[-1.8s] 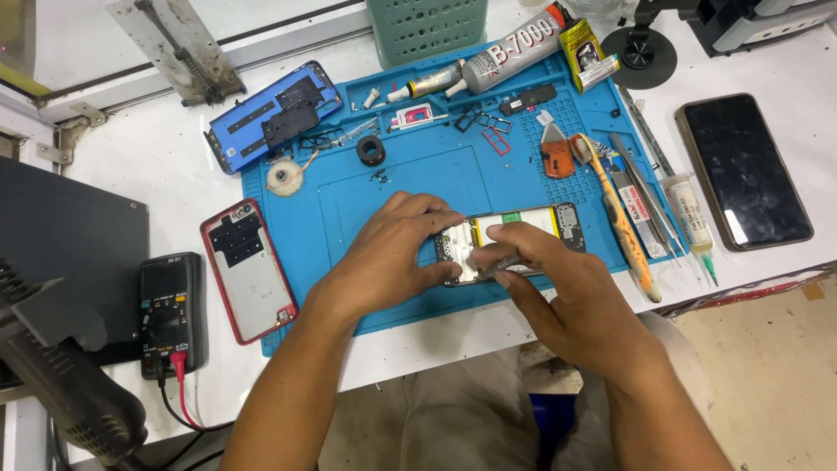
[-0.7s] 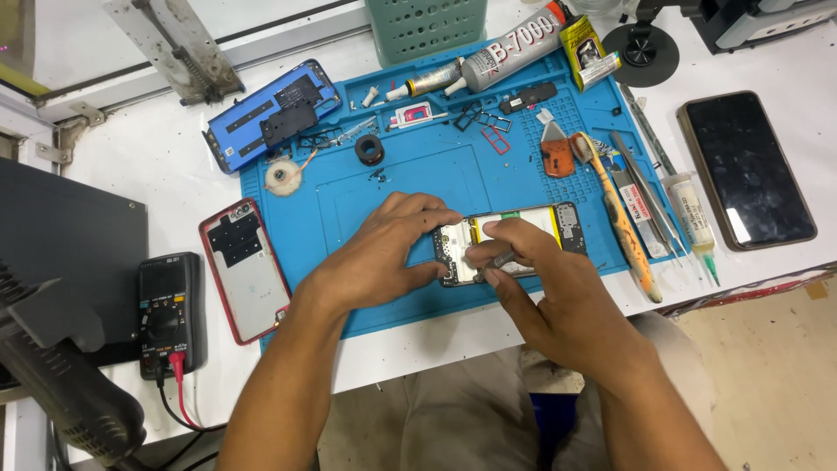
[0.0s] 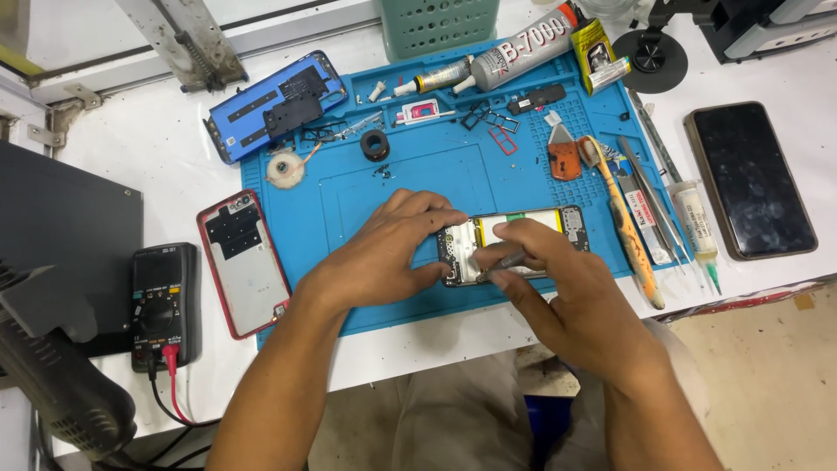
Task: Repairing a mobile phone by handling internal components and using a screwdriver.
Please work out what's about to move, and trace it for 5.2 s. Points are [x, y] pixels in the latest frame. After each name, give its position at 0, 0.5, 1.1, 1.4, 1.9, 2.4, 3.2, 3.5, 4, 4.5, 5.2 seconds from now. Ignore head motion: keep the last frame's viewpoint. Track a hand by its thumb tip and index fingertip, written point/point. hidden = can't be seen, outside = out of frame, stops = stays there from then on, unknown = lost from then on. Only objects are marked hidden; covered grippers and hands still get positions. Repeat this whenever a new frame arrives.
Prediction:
silver precision screwdriver with red cap: [507, 260] [534, 250] [572, 233] [561, 235] [583, 237] [591, 236] [595, 240] [559, 249] [495, 257] [476, 262] [444, 251]
left hand: [434, 276]/[461, 223] [476, 287]/[484, 270] [480, 261]/[483, 262] [464, 254]/[468, 261] [474, 247]/[477, 247] [473, 240]/[485, 244] [480, 245]/[486, 249] [453, 226]/[459, 214] [435, 255]/[440, 218] [433, 255]/[438, 221] [433, 259]/[435, 229]
right hand: [495, 284]/[501, 233] [518, 272]/[550, 209] [545, 251]/[605, 187] [538, 255]/[594, 188] [563, 245]/[634, 205] [571, 244]/[652, 205] [572, 250]/[652, 202] [539, 260]/[603, 206] [479, 276]/[505, 221] [465, 282]/[471, 230] [424, 277]/[427, 231]

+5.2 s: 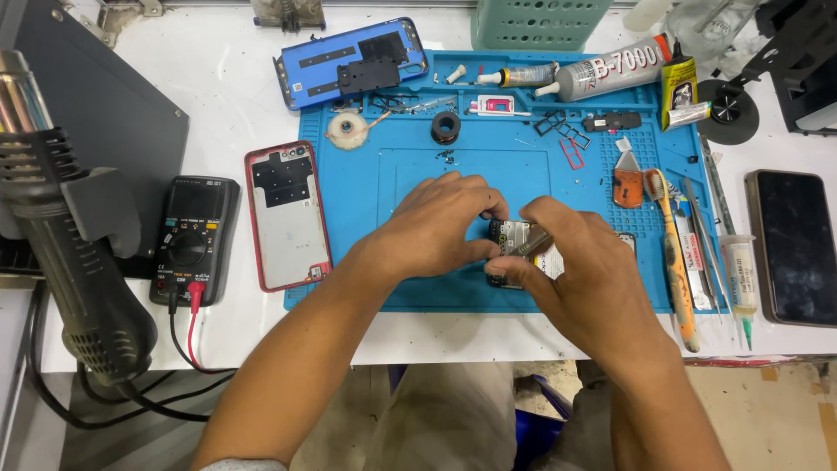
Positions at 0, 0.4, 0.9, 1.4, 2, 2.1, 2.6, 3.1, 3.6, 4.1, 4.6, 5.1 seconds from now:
silver precision screwdriver with red cap: [526, 249] [521, 249] [512, 256] [526, 258] [619, 234] [623, 234] [609, 245] [619, 244] [631, 248] [663, 256] [661, 257] [654, 256]
left hand: [488, 256]/[497, 227] [480, 254]/[497, 227] [494, 264]/[494, 227] [485, 251]/[492, 227] [492, 278]/[493, 223] [492, 279]/[492, 223] [494, 283]/[493, 225] [529, 273]/[538, 261] [540, 263]/[545, 259] [541, 251]/[548, 249] stops
right hand: [495, 270]/[515, 224] [505, 271]/[504, 221] [501, 278]/[506, 227] [504, 279]/[515, 237] [590, 242]/[660, 190] [596, 242]/[667, 194] [584, 255]/[651, 202] [596, 250]/[668, 209] [603, 251]/[681, 213] [637, 256]/[733, 230] [632, 261]/[728, 231] [627, 257]/[721, 232]

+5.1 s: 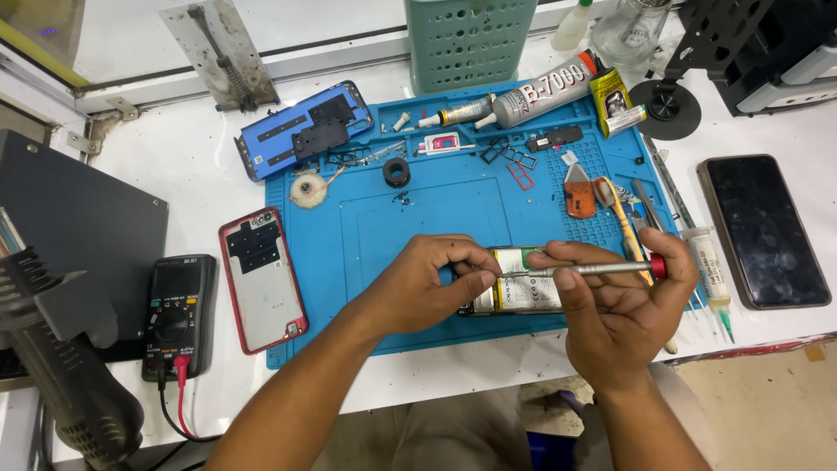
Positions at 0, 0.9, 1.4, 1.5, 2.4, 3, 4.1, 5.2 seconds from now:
silver precision screwdriver with red cap: [588, 270] [528, 293] [485, 296] [492, 292] [498, 290] [564, 251] [571, 260] [594, 262]
left hand: [490, 281]/[498, 280] [461, 253]/[476, 262] [433, 242]/[445, 233] [434, 243]/[445, 231] [437, 246]/[448, 229] [484, 292]/[492, 281] [486, 273]/[489, 282] [494, 272]/[502, 271]
right hand: [567, 273]/[638, 238] [505, 310]/[536, 259] [478, 312]/[477, 266] [476, 312]/[488, 263] [477, 313]/[494, 269] [543, 264]/[598, 208] [546, 269]/[605, 226] [570, 264]/[643, 237]

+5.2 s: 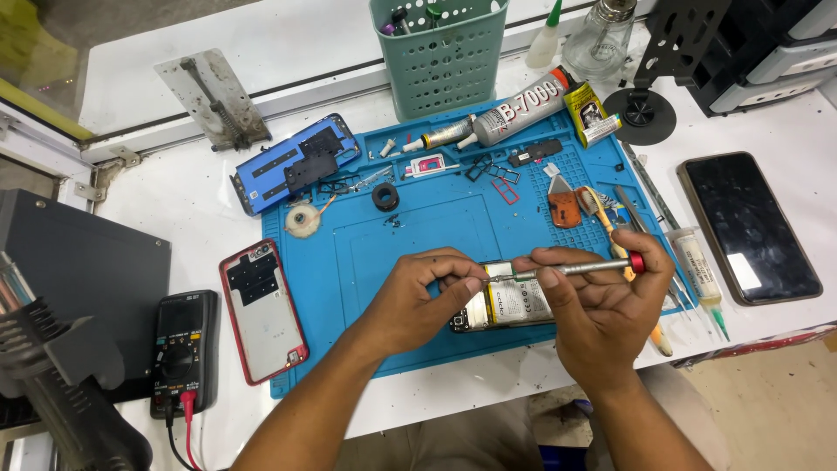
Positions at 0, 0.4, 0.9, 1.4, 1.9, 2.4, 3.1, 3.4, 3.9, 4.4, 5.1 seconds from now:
silver precision screwdriver with red cap: [570, 270] [557, 273] [512, 284] [501, 285] [526, 267] [536, 263] [532, 265] [517, 274] [503, 278] [469, 271] [470, 275]
left hand: [477, 286]/[486, 285] [467, 281]/[481, 282] [422, 241]/[441, 242] [419, 242]/[435, 243] [449, 298]/[464, 284] [457, 297]/[467, 288] [453, 299]/[468, 284] [435, 277]/[451, 257] [429, 273]/[445, 245] [422, 265]/[432, 238] [418, 261]/[428, 232]
right hand: [548, 273]/[612, 243] [530, 280]/[593, 254] [489, 298]/[526, 254] [482, 299]/[513, 252] [508, 275]/[558, 225] [516, 269]/[567, 223] [514, 269]/[566, 223] [499, 281]/[544, 232] [482, 292]/[517, 244] [450, 293]/[460, 242] [457, 293]/[460, 244]

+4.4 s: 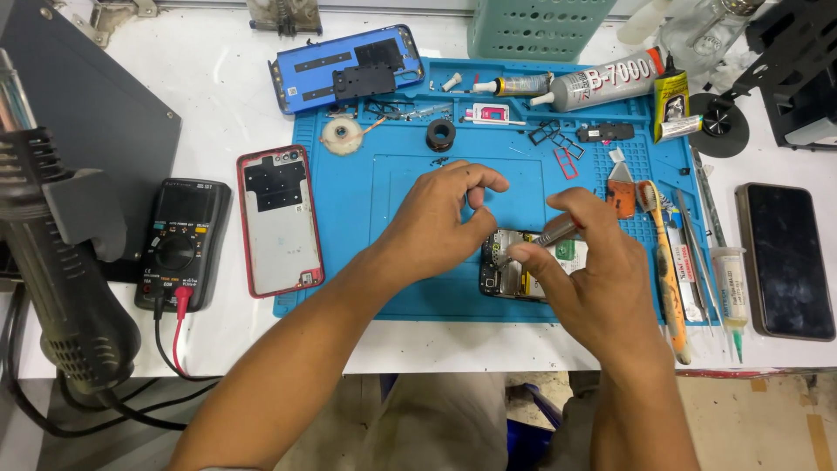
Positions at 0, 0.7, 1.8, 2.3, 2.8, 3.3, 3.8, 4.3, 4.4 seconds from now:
silver precision screwdriver with red cap: [544, 239] [544, 244] [607, 236] [615, 241] [641, 242] [638, 243] [588, 233] [549, 221] [547, 212]
left hand: [484, 220]/[501, 195] [482, 215]/[501, 187] [525, 255]/[530, 256] [528, 253]/[527, 259] [525, 240]/[523, 256] [523, 239]/[524, 254] [486, 193]/[507, 201] [480, 191]/[498, 196] [477, 190]/[493, 194]
right hand: [513, 257]/[546, 206] [518, 259]/[548, 208] [580, 246]/[644, 193] [591, 250]/[654, 198] [617, 248]/[691, 208] [607, 249]/[685, 216] [558, 237]/[612, 201] [536, 229]/[568, 182] [530, 215]/[555, 166]

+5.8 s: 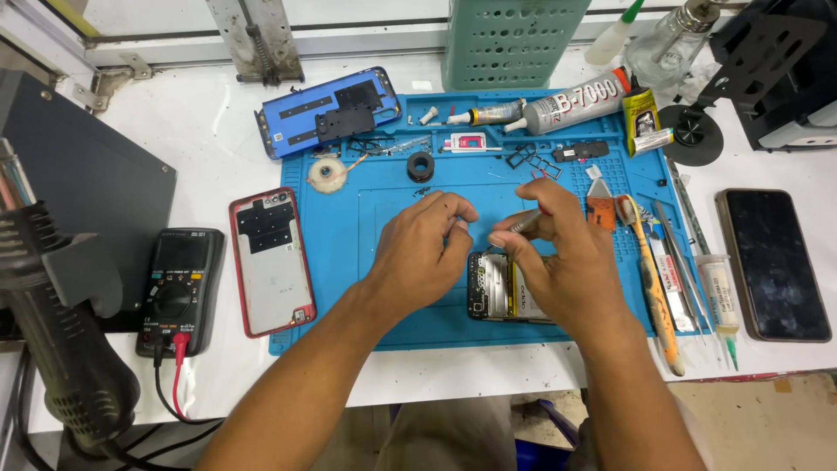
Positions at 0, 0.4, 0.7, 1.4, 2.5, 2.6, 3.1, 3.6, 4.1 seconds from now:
silver precision screwdriver with red cap: [522, 225] [524, 224] [521, 225] [566, 218] [589, 217] [589, 216] [586, 220] [586, 220] [576, 228]
left hand: [458, 229]/[471, 223] [465, 238]/[474, 237] [470, 250]/[479, 243] [496, 254]/[498, 243] [489, 236]/[503, 241] [489, 236]/[503, 241] [488, 239]/[502, 243] [485, 235]/[507, 237] [469, 225]/[494, 227]
right hand: [495, 243]/[521, 195] [494, 244]/[528, 195] [501, 244]/[526, 190] [537, 221]/[596, 170] [563, 215]/[634, 172] [561, 215]/[633, 172] [554, 220]/[626, 175] [554, 221]/[625, 175] [545, 233]/[596, 175]

